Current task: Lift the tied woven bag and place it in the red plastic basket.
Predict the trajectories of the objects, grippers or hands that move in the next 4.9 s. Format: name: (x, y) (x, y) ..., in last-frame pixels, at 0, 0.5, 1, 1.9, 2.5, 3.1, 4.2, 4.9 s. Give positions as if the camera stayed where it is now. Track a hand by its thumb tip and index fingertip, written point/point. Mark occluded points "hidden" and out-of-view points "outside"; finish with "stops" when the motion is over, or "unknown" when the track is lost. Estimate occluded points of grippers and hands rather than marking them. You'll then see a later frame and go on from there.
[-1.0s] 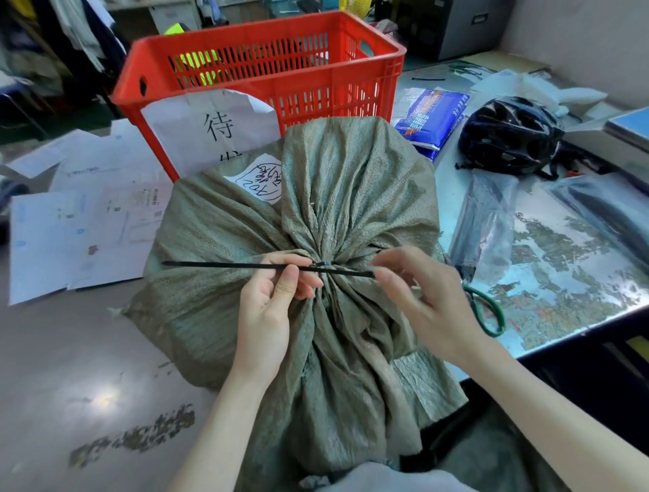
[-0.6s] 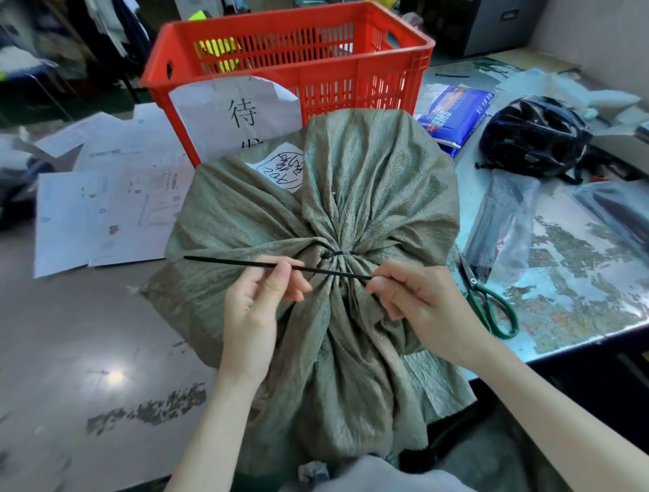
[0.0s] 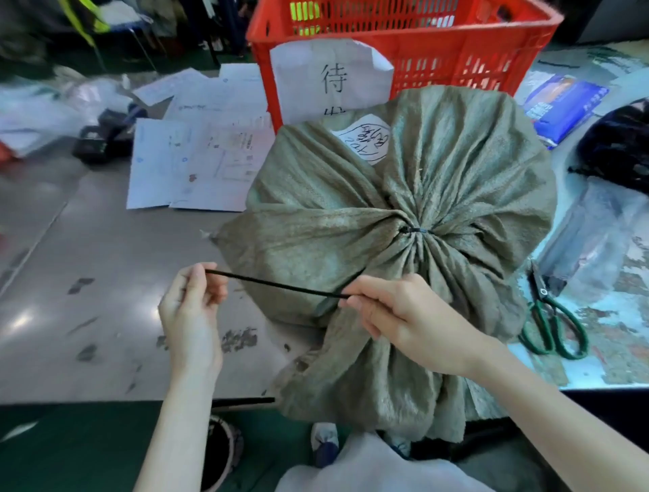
black zip tie tail: (276, 285) (173, 382) (95, 480) (101, 447) hidden hidden hidden hidden
left hand: (200, 268)/(215, 269) (94, 402)/(110, 394) (59, 485)/(73, 478) (77, 434)/(88, 423) (168, 310)/(174, 299) (321, 231)/(327, 219) (384, 248)/(380, 226) (393, 215)/(387, 211)
right hand: (350, 295)/(346, 304) (244, 327)/(236, 326) (185, 356)/(179, 360) (175, 346)/(172, 351) (216, 303)/(209, 303) (407, 232)/(400, 219) (430, 242)/(437, 189) (477, 237)/(477, 230)

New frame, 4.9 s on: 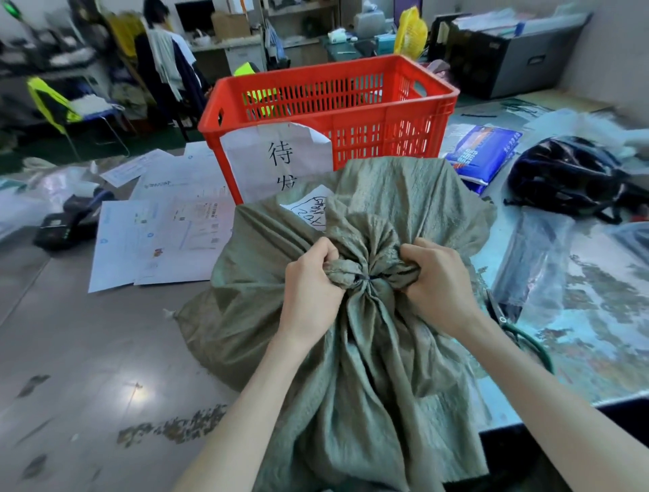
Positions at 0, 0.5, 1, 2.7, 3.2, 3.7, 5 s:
green woven bag: (357, 289) (361, 268) (338, 109) (329, 89) (338, 164) (342, 168) (332, 103)
left hand: (338, 274)/(327, 273) (353, 250)/(336, 266) (323, 36)/(297, 61) (321, 7)/outside (311, 77)/(305, 69) (300, 96)/(298, 98) (320, 83)/(319, 83)
right hand: (420, 282)/(416, 276) (453, 252)/(489, 260) (454, 97)/(490, 87) (378, 9)/(381, 11) (338, 79)/(332, 64) (359, 84)/(354, 88) (338, 88)/(330, 84)

